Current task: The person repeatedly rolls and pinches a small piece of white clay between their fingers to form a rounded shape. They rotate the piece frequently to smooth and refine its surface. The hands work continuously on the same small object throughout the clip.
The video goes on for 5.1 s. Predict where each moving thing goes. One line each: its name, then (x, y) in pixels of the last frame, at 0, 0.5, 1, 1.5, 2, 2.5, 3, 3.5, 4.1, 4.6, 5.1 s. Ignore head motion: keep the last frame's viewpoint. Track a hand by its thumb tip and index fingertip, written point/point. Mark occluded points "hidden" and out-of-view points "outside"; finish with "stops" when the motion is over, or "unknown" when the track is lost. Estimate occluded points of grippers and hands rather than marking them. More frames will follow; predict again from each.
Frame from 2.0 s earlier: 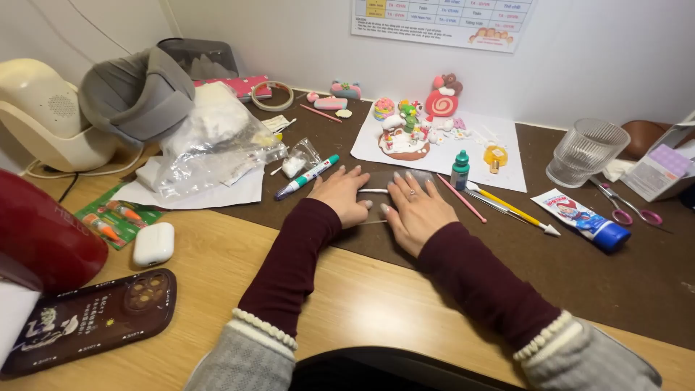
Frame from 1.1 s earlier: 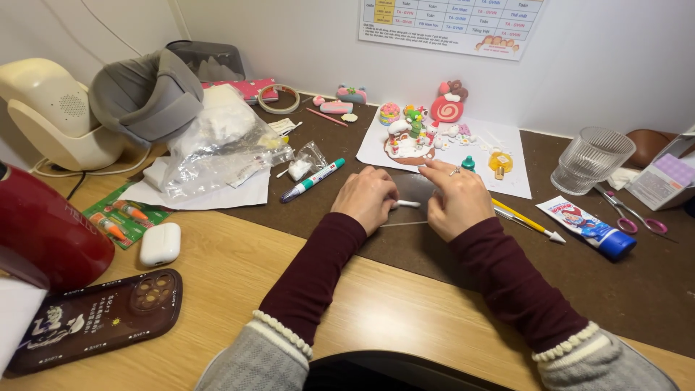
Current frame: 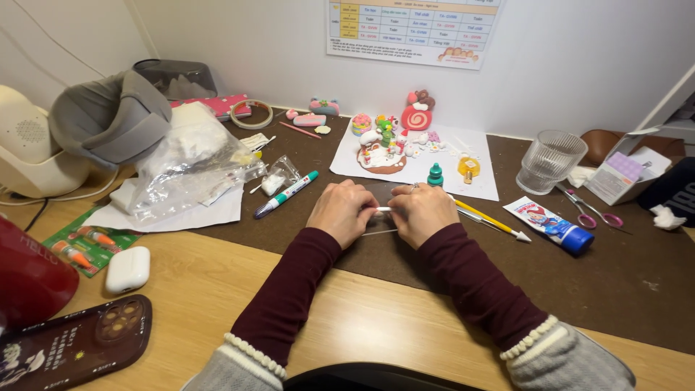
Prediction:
left hand: (375, 211)/(373, 210) (376, 215)/(375, 212) (377, 214)/(374, 212) (374, 214)/(371, 211) (376, 212)/(373, 212) (375, 208)/(372, 208) (376, 205)/(376, 207) (377, 207)/(374, 209) (376, 207)/(376, 205) (380, 195)/(373, 172) (386, 156)/(382, 163)
right hand: (395, 214)/(393, 212) (394, 215)/(391, 209) (397, 209)/(394, 210) (398, 211)/(395, 206) (393, 210)/(390, 209) (404, 197)/(399, 197) (404, 197)/(400, 193) (396, 204)/(392, 200) (393, 207)/(391, 202) (391, 207)/(390, 203) (387, 208)/(386, 204)

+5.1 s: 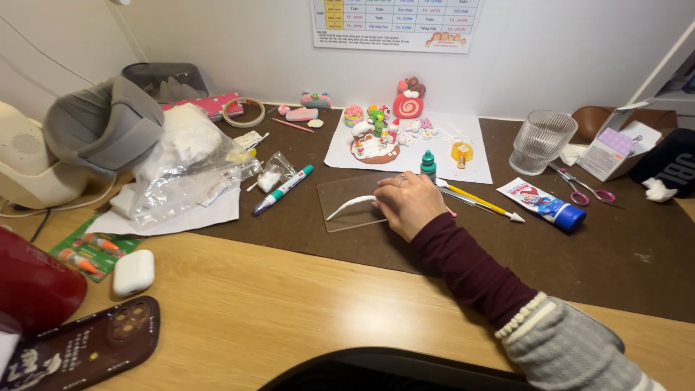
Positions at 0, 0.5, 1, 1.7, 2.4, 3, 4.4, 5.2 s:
left hand: (357, 157)/(354, 164) (298, 189)/(299, 189) (290, 80)/(295, 74) (337, 187)/(331, 174) (356, 209)/(354, 210) (352, 209)/(350, 205) (355, 209)/(354, 198) (349, 204)/(346, 198)

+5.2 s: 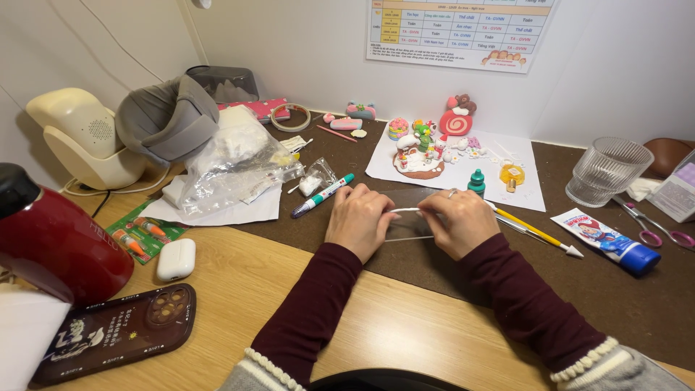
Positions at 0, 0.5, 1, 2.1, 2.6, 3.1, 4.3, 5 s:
left hand: (393, 215)/(390, 209) (398, 218)/(395, 210) (396, 213)/(391, 220) (399, 209)/(398, 210) (402, 211)/(403, 210) (403, 218)/(403, 207) (407, 222)/(406, 217) (403, 218)/(400, 222)

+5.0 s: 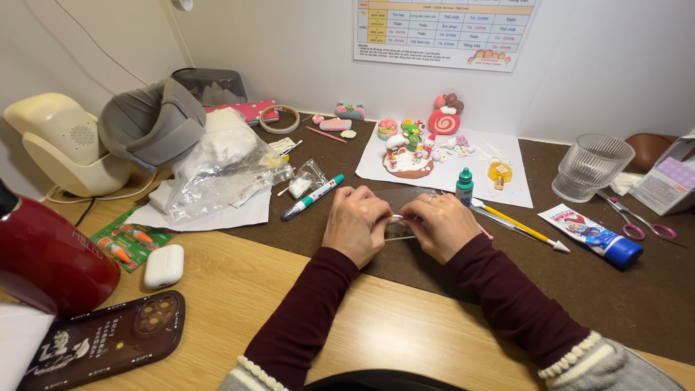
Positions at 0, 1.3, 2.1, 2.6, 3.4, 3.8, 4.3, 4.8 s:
white clay strip: (396, 217) (398, 218) (401, 214) (401, 215) (399, 219) (398, 203) (402, 212) (398, 215)
right hand: (408, 221)/(406, 219) (409, 220)/(412, 224) (418, 218)/(423, 227) (413, 227)/(416, 215) (416, 220)/(420, 229) (408, 222)/(410, 208) (415, 215)/(425, 226) (411, 225)/(407, 209)

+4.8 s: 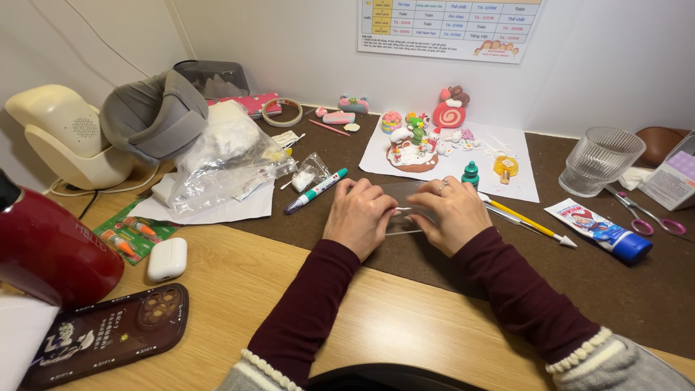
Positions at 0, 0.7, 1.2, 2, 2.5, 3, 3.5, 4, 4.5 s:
right hand: (415, 219)/(412, 203) (418, 215)/(419, 214) (416, 219)/(414, 211) (419, 213)/(424, 220) (417, 215)/(415, 209) (418, 217)/(417, 208) (419, 212)/(425, 221) (419, 215)/(415, 207) (422, 213)/(421, 207)

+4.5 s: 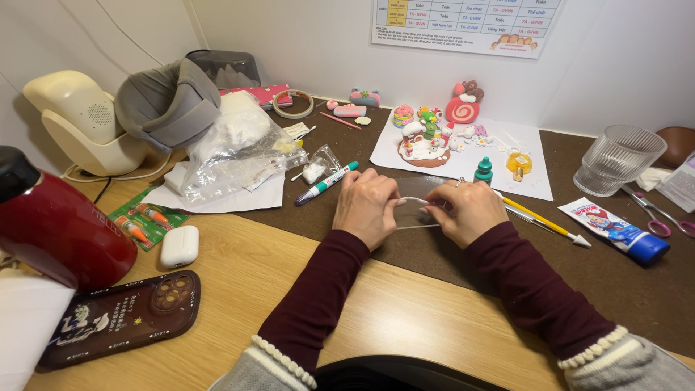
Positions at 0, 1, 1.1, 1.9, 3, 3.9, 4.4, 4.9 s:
white clay strip: (413, 199) (408, 185) (407, 186) (388, 180) (419, 197) (413, 188) stops
left hand: (401, 201)/(394, 203) (398, 177)/(390, 171) (398, 177)/(400, 177) (377, 166)/(379, 164) (421, 206)/(424, 185) (418, 192)/(416, 182) (415, 188)/(415, 184) (412, 182)/(416, 184)
right hand: (432, 208)/(431, 202) (419, 198)/(417, 186) (417, 203)/(414, 191) (412, 224)/(403, 196) (418, 196)/(413, 195) (413, 202)/(410, 194) stops

